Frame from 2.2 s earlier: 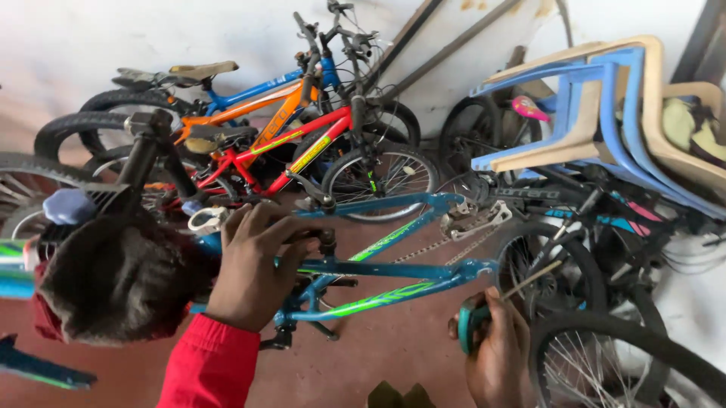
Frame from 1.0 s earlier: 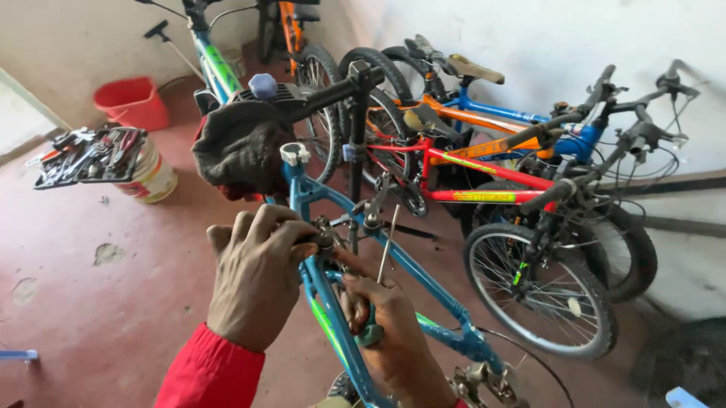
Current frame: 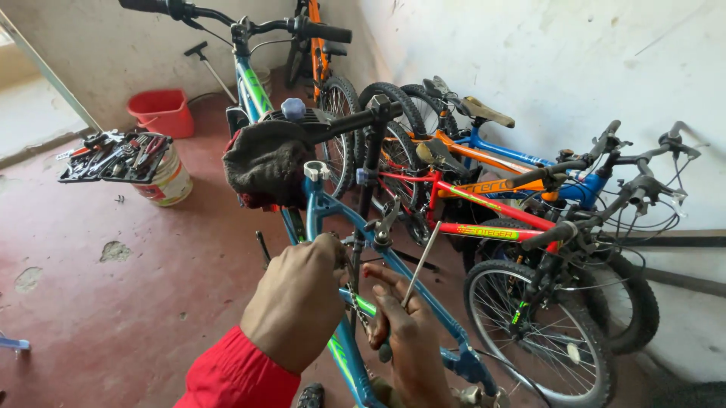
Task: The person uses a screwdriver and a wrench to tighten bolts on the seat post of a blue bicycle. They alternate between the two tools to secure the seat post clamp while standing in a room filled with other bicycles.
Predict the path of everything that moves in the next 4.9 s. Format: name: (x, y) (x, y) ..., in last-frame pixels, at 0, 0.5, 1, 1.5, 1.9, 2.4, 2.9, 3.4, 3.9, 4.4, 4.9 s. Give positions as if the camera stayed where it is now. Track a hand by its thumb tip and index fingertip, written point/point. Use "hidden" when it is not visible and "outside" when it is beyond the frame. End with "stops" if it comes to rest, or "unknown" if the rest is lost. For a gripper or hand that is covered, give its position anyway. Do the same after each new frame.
green T-handle hex wrench: (399, 312) (410, 304) (438, 314) (392, 222) (378, 210) (369, 197) (348, 200) (336, 220) (375, 215) (213, 196) (193, 235)
black V-brake arm: (344, 266) (364, 281) (377, 242) (351, 257) (353, 253) (348, 247) (352, 250) (359, 245) (364, 251) (277, 235) (258, 270)
left hand: (327, 273)/(325, 281) (342, 264)/(358, 251) (352, 255)/(347, 246) (350, 260)/(362, 243) (350, 259)/(357, 240) (349, 235)/(355, 228) (352, 236)/(353, 226) (345, 226)/(362, 217) (366, 229)/(375, 208) (220, 209)/(235, 187) (208, 244)/(224, 228)
right hand: (375, 286)/(361, 269) (389, 281)/(370, 268) (427, 282)/(420, 256) (382, 169)/(362, 159) (362, 157)/(343, 155) (359, 163)/(359, 171) (339, 185)/(407, 128) (336, 191)/(359, 129) (382, 213)/(434, 153) (386, 254)/(365, 241) (351, 273)/(336, 254)

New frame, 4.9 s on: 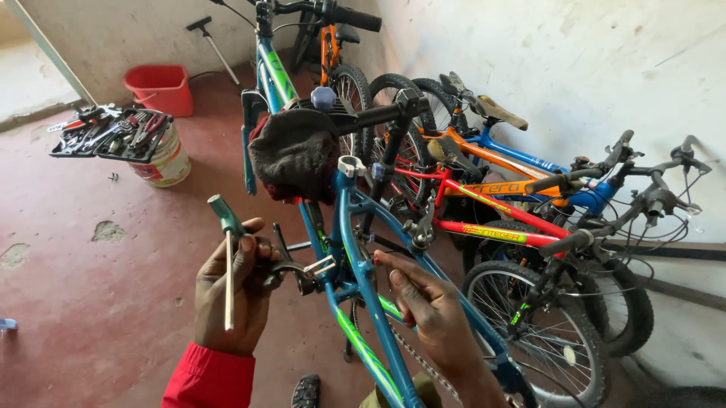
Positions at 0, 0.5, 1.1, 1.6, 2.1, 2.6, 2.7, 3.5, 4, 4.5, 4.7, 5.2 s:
green T-handle hex wrench: (229, 230) (252, 233) (258, 228) (266, 214) (335, 202) (388, 201) (394, 204) (438, 256) (442, 233) (451, 232) (446, 230) (436, 230)
black V-brake arm: (295, 270) (308, 277) (311, 273) (325, 261) (371, 261) (389, 284) (386, 293) (378, 250) (390, 235) (358, 227) (363, 229) (349, 234)
left hand: (246, 240)/(259, 223) (267, 246)/(279, 228) (273, 240)/(283, 226) (289, 228)/(297, 213) (364, 223)/(383, 209) (403, 228)/(421, 241) (407, 231)/(426, 245) (362, 191)/(401, 225) (364, 214)/(407, 236) (373, 230)/(367, 217) (380, 239)/(373, 220) (358, 232)/(354, 222)
right hand: (394, 278)/(376, 256) (392, 275)/(375, 253) (419, 290)/(381, 250) (393, 292)/(391, 255) (429, 274)/(433, 249) (418, 218)/(416, 182) (423, 206)/(419, 162) (383, 291)/(383, 239) (401, 249)/(415, 229) (394, 252)/(398, 218) (403, 247)/(402, 222) (398, 246)/(395, 222)

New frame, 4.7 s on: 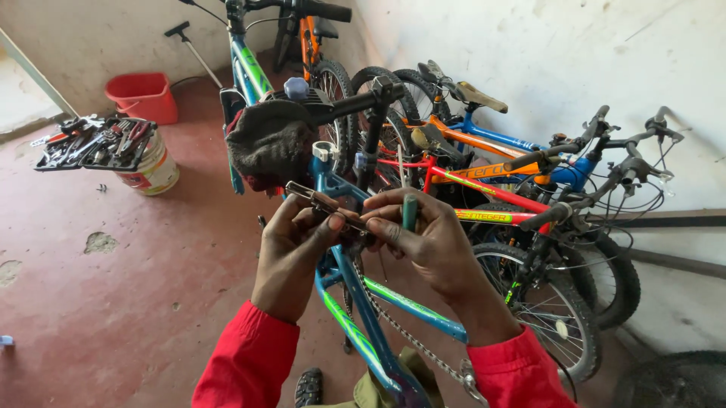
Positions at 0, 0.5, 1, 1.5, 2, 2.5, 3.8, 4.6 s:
green T-handle hex wrench: (408, 204) (399, 204) (402, 202) (390, 208) (507, 233) (530, 302) (517, 304) (583, 219)
black V-brake arm: (329, 207) (316, 213) (319, 213) (321, 215) (317, 226) (328, 238) (343, 234) (339, 234)
left hand: (344, 215)/(338, 199) (323, 211)/(320, 202) (321, 212)/(321, 198) (317, 207)/(320, 204) (312, 219)/(315, 216) (326, 234)/(323, 229) (343, 224)/(335, 230) (340, 225)/(338, 226)
right hand: (369, 222)/(367, 200) (363, 222)/(361, 200) (361, 229)/(360, 196) (357, 232)/(351, 208) (461, 245)/(456, 234) (492, 300)/(484, 288) (501, 312)/(486, 302) (592, 207)/(557, 205)

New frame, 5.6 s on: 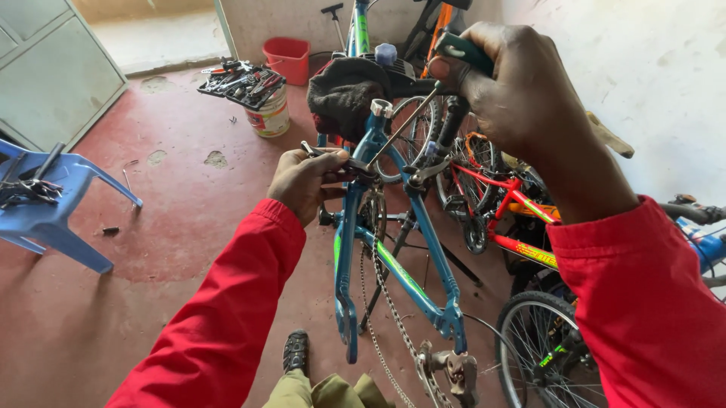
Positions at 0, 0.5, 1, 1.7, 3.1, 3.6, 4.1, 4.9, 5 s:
green T-handle hex wrench: (448, 70) (406, 50) (407, 44) (410, 56) (421, 51) (411, 55) (403, 47) (419, 57) (427, 51)
right hand: (429, 69)/(446, 74) (409, 46)/outside (398, 56)/(409, 24) (375, 43)/(396, 9) (401, 18)/(440, 27) (429, 16)/(402, 31) (395, 88)/(389, 9) (425, 46)/(411, 40) (428, 29)/(397, 43)

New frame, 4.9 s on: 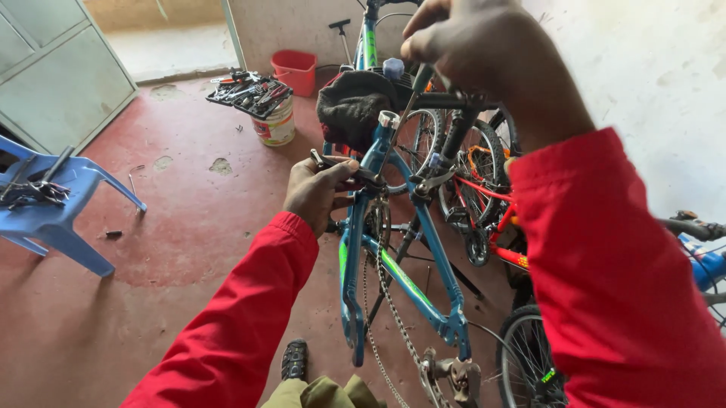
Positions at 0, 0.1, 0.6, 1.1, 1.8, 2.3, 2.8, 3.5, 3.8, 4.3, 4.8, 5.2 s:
green T-handle hex wrench: (425, 73) (433, 67) (433, 68) (432, 62) (419, 79) (423, 76) (428, 65) (437, 78) (424, 79) (427, 63) (401, 67) (349, 32)
black V-brake arm: (352, 172) (352, 170) (358, 165) (365, 175) hidden hidden (369, 185) stops
left hand: (356, 162)/(350, 160) (355, 161)/(350, 159) (369, 184)/(389, 161) (377, 189)/(391, 168) (442, 117)/(419, 76) (419, 56)/(424, 70) (435, 66)/(433, 75) (503, 131)/(425, 63) (410, 26)/(392, 40) (409, 77)/(428, 101) (406, 69)/(402, 39) (364, 19)/(382, 71)
right hand: (431, 62)/(418, 56) (435, 47)/(405, 58) (446, 10)/(449, 70) (418, 15)/(445, 14) (392, 64)/(445, 55) (432, 32)/(431, 50) (408, 56)/(444, 45) (434, 67)/(425, 79) (434, 31)/(424, 95) (396, 53)/(446, 65) outside outside/(379, 24)

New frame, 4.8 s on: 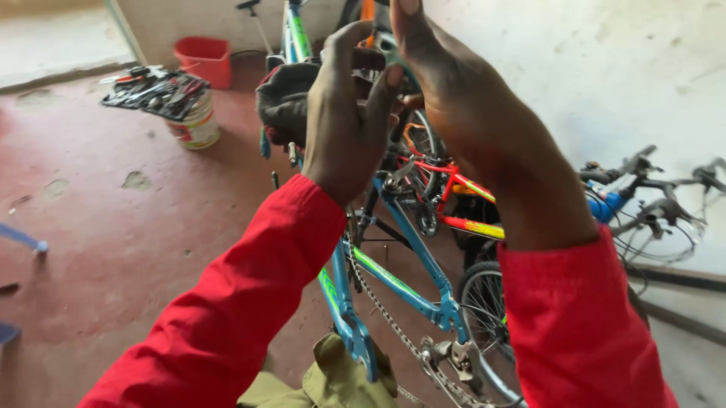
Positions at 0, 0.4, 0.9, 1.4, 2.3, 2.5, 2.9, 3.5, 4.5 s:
green T-handle hex wrench: (395, 74) (327, 36) (366, 60) (357, 58) (341, 51) (321, 34) (364, 83) (327, 131) (351, 149)
left hand: (391, 72)/(380, 39) (342, 20)/(362, 75) (339, 19)/(396, 58) (359, 12)/(375, 56) (306, 16)/(404, 34) outside/(381, 17) (340, 41)/(405, 39) (300, 87)/(348, 94) (333, 142)/(351, 134)
right hand: outside (325, 4)/(359, 25) (301, 229)/(325, 238) (310, 223)/(325, 250) (320, 233)/(337, 243) (311, 224)/(328, 245) (331, 202)/(373, 202) (342, 208)/(343, 205) (381, 204)/(396, 196)

